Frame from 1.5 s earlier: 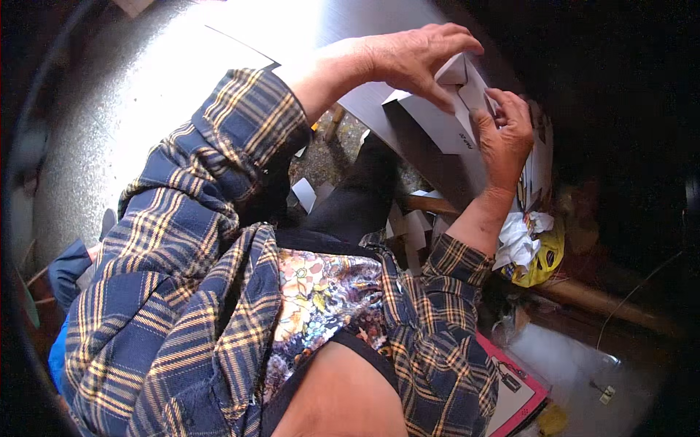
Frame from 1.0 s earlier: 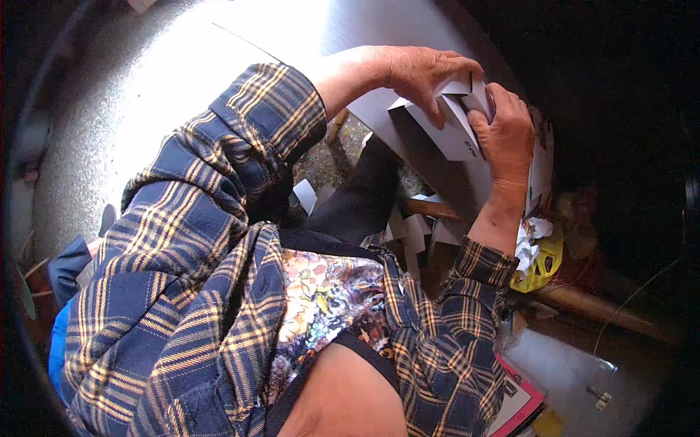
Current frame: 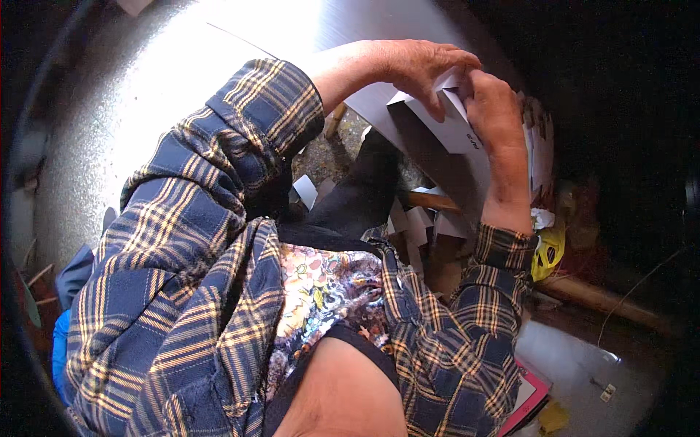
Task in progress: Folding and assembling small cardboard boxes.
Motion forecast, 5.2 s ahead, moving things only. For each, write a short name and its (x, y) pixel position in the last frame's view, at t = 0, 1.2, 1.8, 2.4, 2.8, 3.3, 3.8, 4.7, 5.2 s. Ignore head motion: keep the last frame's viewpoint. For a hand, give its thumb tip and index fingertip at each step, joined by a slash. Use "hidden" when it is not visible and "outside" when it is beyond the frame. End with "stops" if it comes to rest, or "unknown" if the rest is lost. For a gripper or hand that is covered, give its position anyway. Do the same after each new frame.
small white cardboard box: (450, 116) (479, 79) (463, 53) (456, 67) (470, 62) (463, 71) (484, 69) (485, 75) (465, 30)
left hand: (435, 110)/(477, 63) (475, 44)/(456, 41) (498, 94)/(503, 69) (433, 44)/(445, 26) (431, 50)/(444, 34) (442, 59)/(445, 47) (474, 44)/(476, 31) (460, 81)/(471, 30) (455, 17)/outside
right hand: (471, 93)/(473, 85) (503, 124)/(494, 101) (457, 94)/(490, 89) (451, 90)/(499, 83) (458, 83)/(471, 72) (461, 94)/(480, 83) (464, 107)/(504, 97) (495, 118)/(487, 95) (438, 99)/(451, 88)

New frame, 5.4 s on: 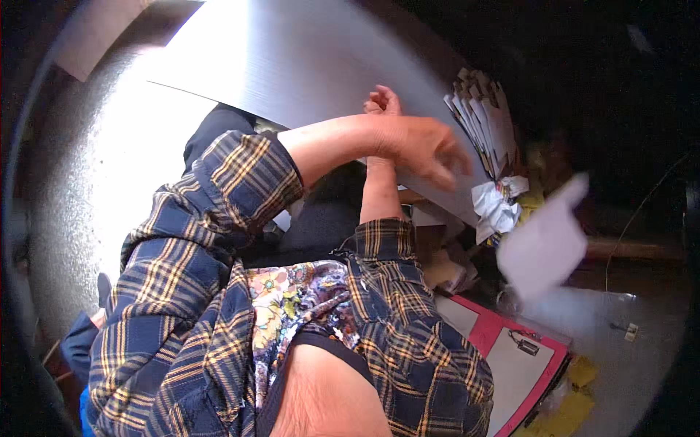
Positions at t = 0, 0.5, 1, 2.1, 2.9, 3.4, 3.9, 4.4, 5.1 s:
small white cardboard box: hidden hidden hidden (476, 102) (441, 83) (410, 60) (420, 64) (444, 54) (438, 45)
left hand: (440, 192)/(457, 168) (366, 109)/(384, 85) (359, 135)/(380, 106) (347, 140)/(363, 111) (336, 98)/(346, 76) (339, 46)/(325, 34) (352, 49)/(342, 47) (354, 78)/(369, 58) (360, 63)/(363, 65)
right hand: (370, 99)/(374, 88) (441, 99)/(448, 92) (469, 102)/(480, 89) (445, 99)/(441, 96) (431, 102)/(431, 103) (392, 114)/(404, 100) (381, 112)/(392, 102) (391, 107)/(394, 99) (412, 93)/(406, 86)

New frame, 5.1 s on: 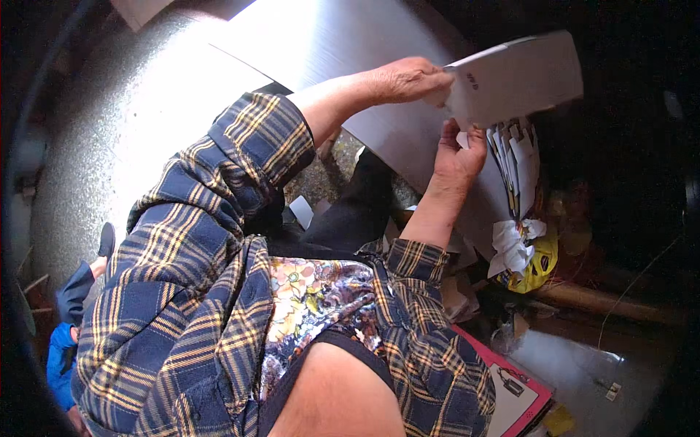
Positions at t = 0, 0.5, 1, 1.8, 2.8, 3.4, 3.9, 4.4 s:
small white cardboard box: (510, 83) (465, 79) (455, 79) (459, 95) (441, 98) (446, 74) (444, 73) (436, 86)
left hand: (438, 84)/(440, 86) (443, 92)/(461, 49) (416, 72)/(419, 54) (410, 94)/(412, 90) (416, 47)/(422, 52) (447, 33)/(454, 21) (437, 37)/(438, 26) (447, 61)/(447, 44)
right hand: (478, 123)/(473, 115) (446, 124)/(451, 117) (448, 129)/(456, 124) (466, 122)/(496, 112) (469, 84)/(463, 79) (468, 48)/(458, 49) (479, 94)/(487, 65) (466, 127)/(466, 95)

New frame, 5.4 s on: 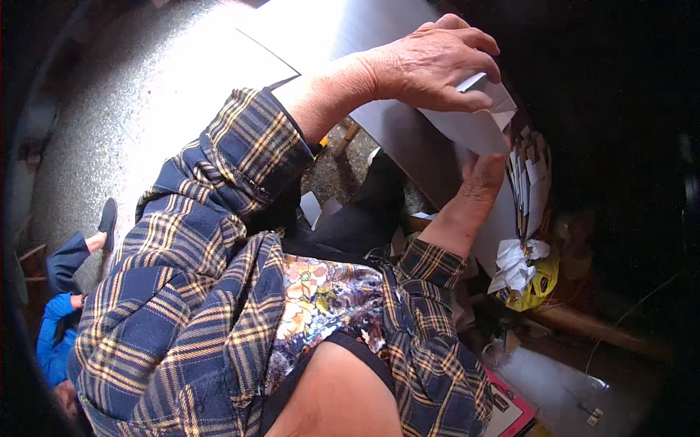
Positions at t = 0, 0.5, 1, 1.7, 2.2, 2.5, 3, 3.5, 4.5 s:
small white cardboard box: (470, 111) (454, 103) (443, 105) (430, 112) (432, 125) (431, 137) (432, 132) (429, 125) (429, 96)
left hand: (481, 101)/(491, 73) (468, 165)/(510, 94) (466, 124)/(496, 83) (429, 103)/(464, 64) (457, 109)/(436, 71) (456, 121)/(438, 83) (454, 123)/(437, 83) (468, 112)/(440, 91) (439, 56)/(418, 28)
right hand: (485, 119)/(495, 99) (483, 114)/(479, 96) (473, 112)/(473, 102) (463, 126)/(469, 109) (450, 129)/(465, 104) (464, 160)/(493, 140) (437, 152)/(446, 159) (431, 143)/(451, 143) (424, 149)/(436, 147)

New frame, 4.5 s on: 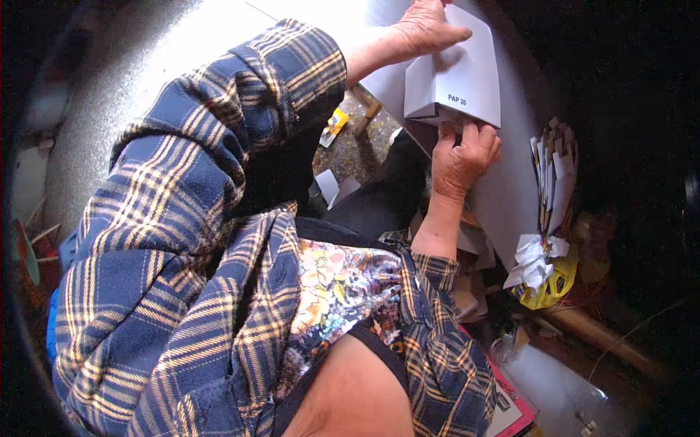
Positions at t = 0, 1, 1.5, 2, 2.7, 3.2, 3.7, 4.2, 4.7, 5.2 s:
small white cardboard box: (455, 70) (471, 89) (459, 77) (476, 63) (479, 114) (469, 111) (499, 103) (492, 92) (516, 108) (532, 112)
left hand: (468, 31)/(446, 1) (456, 51)/(464, 46) (455, 54)/(457, 52) (500, 69)/(506, 60) (488, 158)/(503, 105) (476, 76)/(485, 56) (456, 82)/(468, 61) (460, 76)/(457, 63) (471, 97)/(481, 69) (500, 62)/(499, 70)
right hand: (448, 125)/(461, 124) (460, 124)/(479, 116) (476, 113)/(488, 116) (484, 110)/(490, 102) (472, 123)/(492, 116) (468, 131)/(482, 125) (470, 135)/(508, 128) (457, 125)/(507, 113) (470, 138)/(526, 132) (479, 147)/(534, 145)

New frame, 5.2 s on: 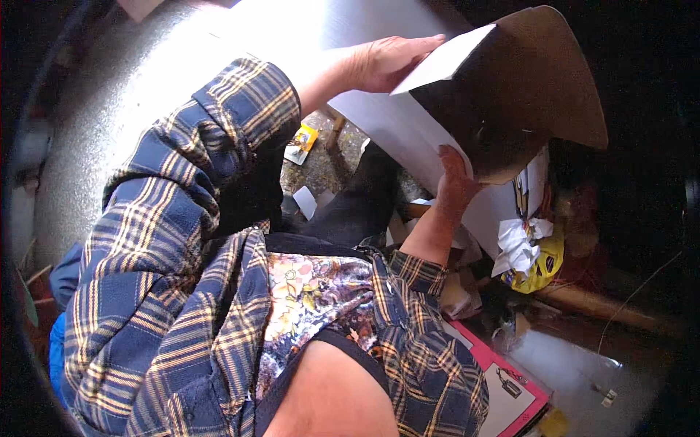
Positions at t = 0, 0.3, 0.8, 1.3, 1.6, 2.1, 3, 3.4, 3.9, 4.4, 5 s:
small white cardboard box: (487, 101) (495, 95) (499, 100) (488, 82) (492, 85) (495, 104) (447, 83) (454, 83) (446, 74) (450, 78) (450, 83)
left hand: (445, 56)/(448, 64) (439, 22)/(460, 56) (443, 20)/(459, 63) (429, 73)/(453, 33) (406, 77)/(450, 25) (452, 69)/(462, 58) (407, 69)/(411, 58) (414, 67)/(411, 64) (402, 59)/(402, 56) (405, 61)/(412, 49) (410, 68)/(409, 58)
right hand: (437, 143)/(496, 133) (432, 139)/(489, 121) (438, 140)/(451, 126) (426, 129)/(509, 120) (419, 133)/(511, 120) (460, 126)/(487, 114) (406, 115)/(438, 101) (408, 119)/(433, 108) (423, 123)/(470, 115) (328, 406)/(301, 391) outside

